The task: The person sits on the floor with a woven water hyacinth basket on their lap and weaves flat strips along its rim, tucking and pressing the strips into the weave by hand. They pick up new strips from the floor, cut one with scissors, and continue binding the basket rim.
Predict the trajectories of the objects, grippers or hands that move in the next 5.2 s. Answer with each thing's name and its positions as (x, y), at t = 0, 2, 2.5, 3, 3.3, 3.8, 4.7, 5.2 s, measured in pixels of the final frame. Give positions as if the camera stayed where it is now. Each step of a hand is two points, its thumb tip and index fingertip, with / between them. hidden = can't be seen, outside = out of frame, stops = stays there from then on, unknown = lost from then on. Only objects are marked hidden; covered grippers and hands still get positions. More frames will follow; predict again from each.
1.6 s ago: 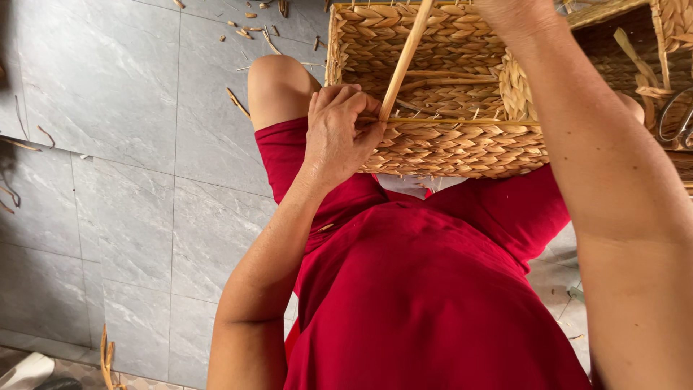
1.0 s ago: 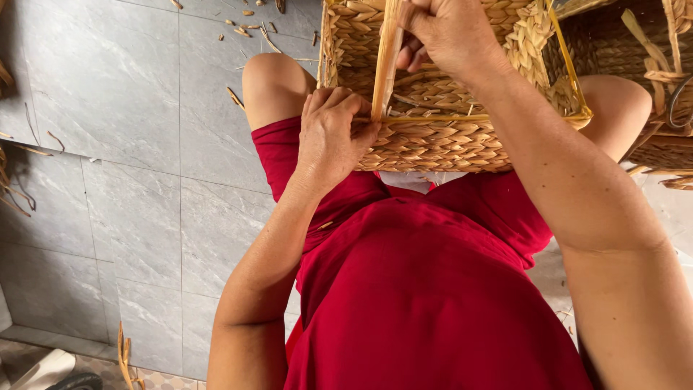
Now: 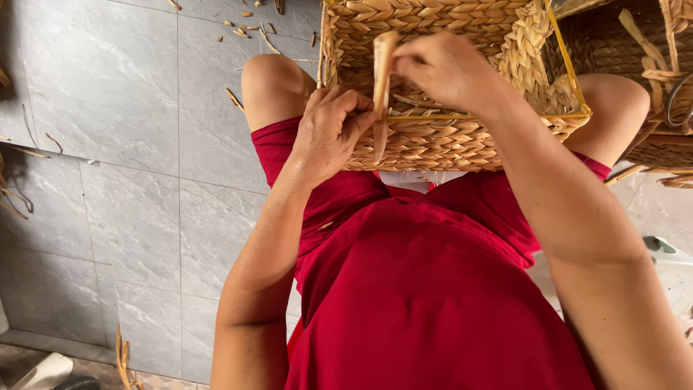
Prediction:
flat dried water hyacinth strip: (383, 60) (405, 22) (415, 17) (409, 23) (415, 21) (403, 27) (401, 56) (416, 204)
left hand: (373, 114)/(367, 113) (386, 100)/(387, 108) (400, 119)/(392, 110) (395, 124)/(388, 115) (395, 125)/(391, 108) (396, 122)/(380, 100) (378, 103)/(380, 110) (389, 96)/(380, 109)
right hand: (392, 63)/(386, 68) outside (419, 8)/(419, 35) (414, 21)/(418, 46) (421, 18)/(421, 43) (404, 32)/(401, 54) (409, 126)/(399, 113) (449, 246)/(437, 218)

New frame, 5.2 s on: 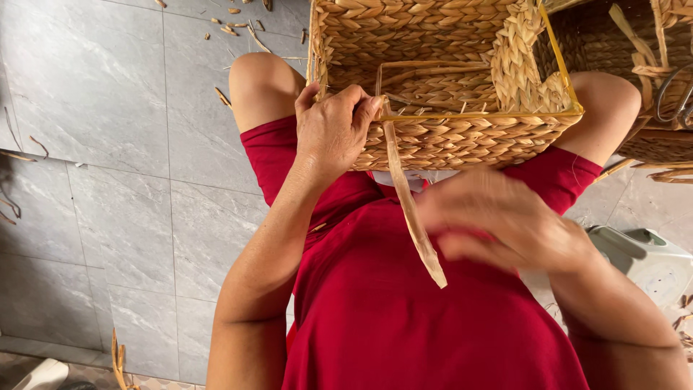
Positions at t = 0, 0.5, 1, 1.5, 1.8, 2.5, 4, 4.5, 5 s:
flat dried water hyacinth strip: (408, 206) (528, 186) (439, 253) (394, 36) (404, 31) (387, 31) (393, 201) (436, 206) (409, 38)
left hand: (378, 97)/(369, 109) (378, 122)/(376, 116) (382, 123)/(386, 119) (384, 104)/(380, 109) (381, 103)/(375, 110) (385, 125)/(366, 109) (384, 109)/(370, 108) (377, 121)/(383, 112) (393, 111)/(380, 112)
right hand: (440, 250)/(428, 223) (464, 175)/(460, 163) (397, 195)/(388, 178) unknown

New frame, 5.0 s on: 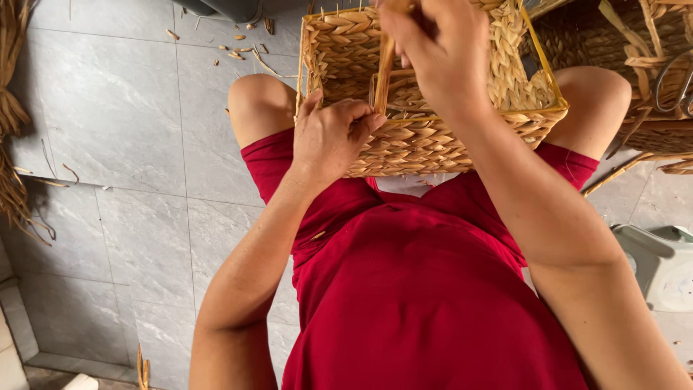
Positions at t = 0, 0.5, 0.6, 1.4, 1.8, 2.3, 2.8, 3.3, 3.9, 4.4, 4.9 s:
flat dried water hyacinth strip: (388, 49) (413, 24) (407, 33) (385, 67) (391, 81) (409, 194) (456, 194) (398, 48) (399, 63) (392, 70) (389, 108)
left hand: (380, 119)/(369, 120) (382, 107)/(378, 111) (382, 111)/(378, 113) (382, 132)/(364, 110) (373, 108)/(369, 117) (380, 109)/(374, 115) (380, 130)/(383, 120) (384, 131)/(381, 118) (392, 134)/(378, 128) (387, 136)/(371, 114) (388, 121)/(380, 123)
right hand: (389, 10)/(392, 26) outside/(409, 8) (411, 5)/(403, 28) (385, 68)/(386, 88) (401, 125)/(402, 111) (432, 171)/(409, 159) (434, 193)/(426, 179) outside/(404, 16) (398, 39)/(388, 50) (393, 54)/(382, 68) (413, 123)/(413, 104)

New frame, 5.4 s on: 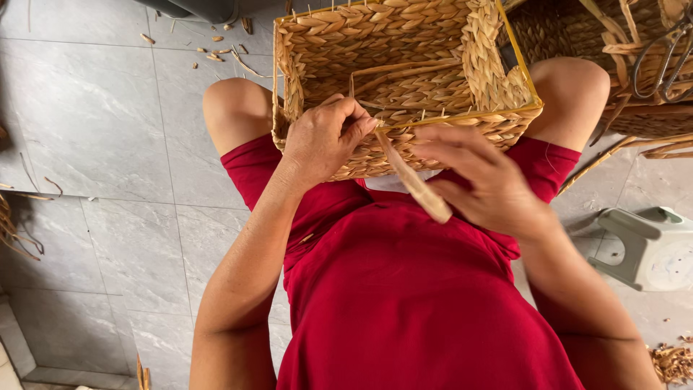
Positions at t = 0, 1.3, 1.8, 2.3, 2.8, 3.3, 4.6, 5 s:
flat dried water hyacinth strip: (409, 179) (392, 48) (386, 68) (377, 88) (382, 96) (401, 173) (391, 69) (383, 84)
left hand: (373, 121)/(359, 124) (383, 117)/(375, 119) (386, 135)/(374, 125) (383, 141)/(369, 120) (374, 114)/(368, 122) (380, 111)/(371, 122) (382, 133)/(374, 125) (383, 134)/(366, 113)
right hand: (432, 186)/(419, 166) (404, 28)/(396, 20) (390, 60)/(387, 74) (375, 92)/(374, 96) (395, 143)/(393, 138) (404, 154)/(388, 155) (393, 47)/(384, 49) (377, 72)/(367, 77)

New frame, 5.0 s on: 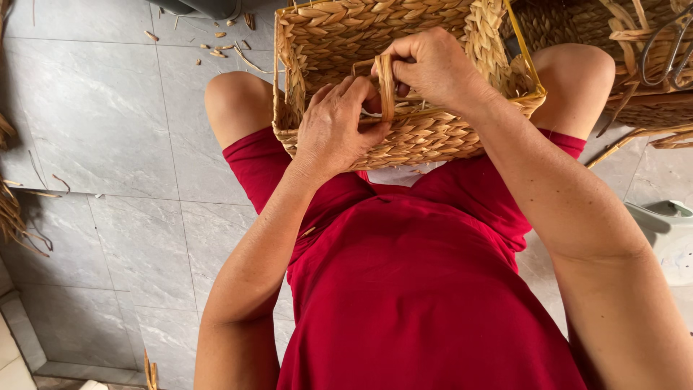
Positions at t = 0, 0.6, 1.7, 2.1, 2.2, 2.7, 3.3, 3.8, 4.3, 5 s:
flat dried water hyacinth strip: (386, 74) (393, 92) (448, 115) (422, 47) (423, 55) (409, 87) (412, 91) (409, 93) (444, 144) (413, 72)
left hand: (385, 126)/(368, 105) (389, 109)/(379, 110) (389, 127)/(388, 116) (395, 111)/(392, 110) (401, 118)/(394, 110) (409, 125)/(398, 103) (402, 115)/(393, 111) (394, 108)/(390, 112) (405, 107)/(398, 107) (413, 107)/(404, 111)
right hand: (379, 62)/(369, 68) (403, 127)/(403, 105) (452, 108)/(453, 103) (432, 35)/(415, 20) (430, 37)/(418, 29) (399, 76)/(392, 74) (414, 91)/(401, 88) (429, 120)/(434, 100) (461, 162)/(473, 156) (421, 61)/(405, 52)

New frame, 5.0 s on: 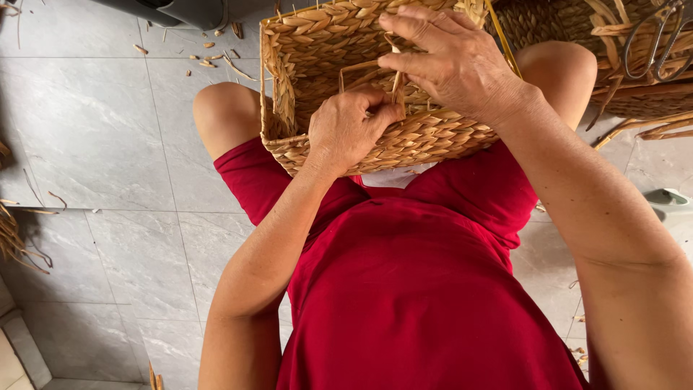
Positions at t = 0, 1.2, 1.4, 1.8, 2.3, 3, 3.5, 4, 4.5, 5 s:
flat dried water hyacinth strip: (398, 76) (405, 90) (402, 95) (400, 97) (401, 99) (404, 109) (433, 134) (415, 139) (405, 79) (406, 101)
left hand: (400, 110)/(392, 114) (416, 125)/(398, 114) (414, 124)/(394, 112) (409, 130)/(390, 106) (409, 130)/(390, 101) (394, 115)/(395, 117) (400, 113)/(390, 115) (396, 122)/(407, 115) (413, 116)/(401, 116) (412, 124)/(401, 112)
right hand: (405, 65)/(389, 57) (416, 76)/(410, 70) (412, 78)/(406, 75) (408, 84)/(400, 78) (411, 81)/(404, 77) (436, 110)/(430, 94) (447, 145)/(459, 143) (424, 159)/(424, 153) (431, 64)/(406, 57) (412, 87)/(406, 82)

